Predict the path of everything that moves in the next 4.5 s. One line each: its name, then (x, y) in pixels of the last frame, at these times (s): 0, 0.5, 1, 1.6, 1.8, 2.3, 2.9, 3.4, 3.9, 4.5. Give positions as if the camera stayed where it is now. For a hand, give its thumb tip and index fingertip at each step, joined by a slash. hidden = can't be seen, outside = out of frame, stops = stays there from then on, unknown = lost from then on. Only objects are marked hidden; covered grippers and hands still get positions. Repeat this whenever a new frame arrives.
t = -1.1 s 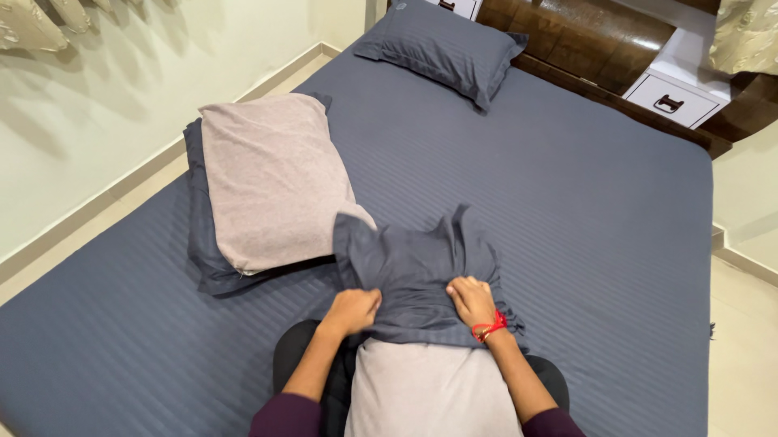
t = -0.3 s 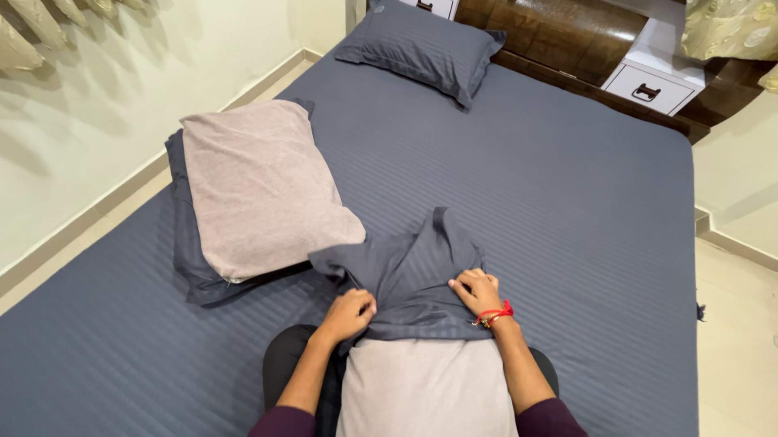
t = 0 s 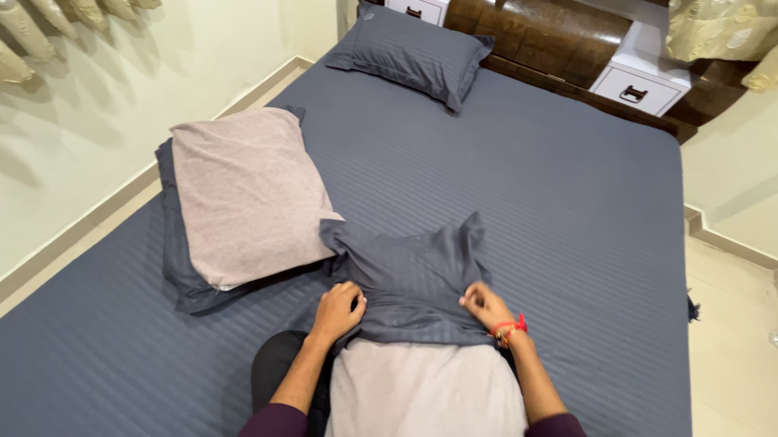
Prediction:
dark grey striped pillowcase: (411, 286) (406, 287) (431, 256) (434, 262) (420, 262) (419, 256) (415, 275) (421, 284) (417, 279) (410, 290)
beige pillow: (423, 386) (437, 375) (431, 352) (402, 359) (410, 359) (395, 359) (396, 376) (421, 384) (414, 378) (406, 394)
left hand: (366, 297)/(360, 298) (445, 247)/(428, 240) (452, 208)/(428, 207) (376, 252)/(378, 242) (376, 255)/(376, 250) (371, 262)/(366, 251) (367, 254)/(351, 245) (383, 240)/(368, 232) (370, 233)/(359, 235) (351, 275)/(347, 270)
right hand: (463, 301)/(468, 301) (472, 283)/(472, 286) (490, 318)/(491, 331) (458, 304)/(462, 304) (437, 271)/(444, 258) (393, 277)/(402, 268) (352, 319)/(355, 316) (348, 357)/(355, 357) (391, 277)/(397, 271) (409, 285)/(420, 292)

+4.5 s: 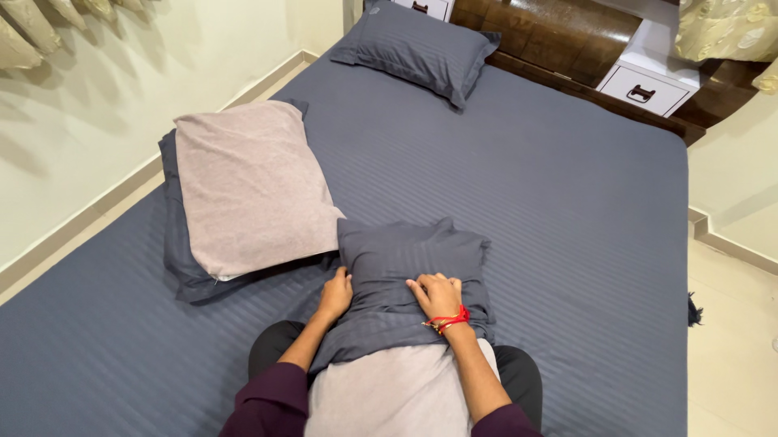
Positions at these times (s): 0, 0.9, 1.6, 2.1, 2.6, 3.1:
dark grey striped pillowcase: (407, 289) (416, 283) (421, 289) (420, 287) (421, 268) (419, 280)
beige pillow: (399, 391) (413, 387) (418, 387) (422, 382) (427, 357) (410, 375)
left hand: (350, 272)/(346, 266) (390, 286)/(386, 287) (416, 290)/(409, 282) (440, 242)/(426, 225) (426, 207)/(418, 207) (388, 271)/(384, 258)
right hand: (406, 284)/(417, 291) (457, 302)/(462, 305) (472, 316)/(472, 314) (480, 321)/(477, 318) (482, 336)/(484, 342) (456, 317)/(456, 320)

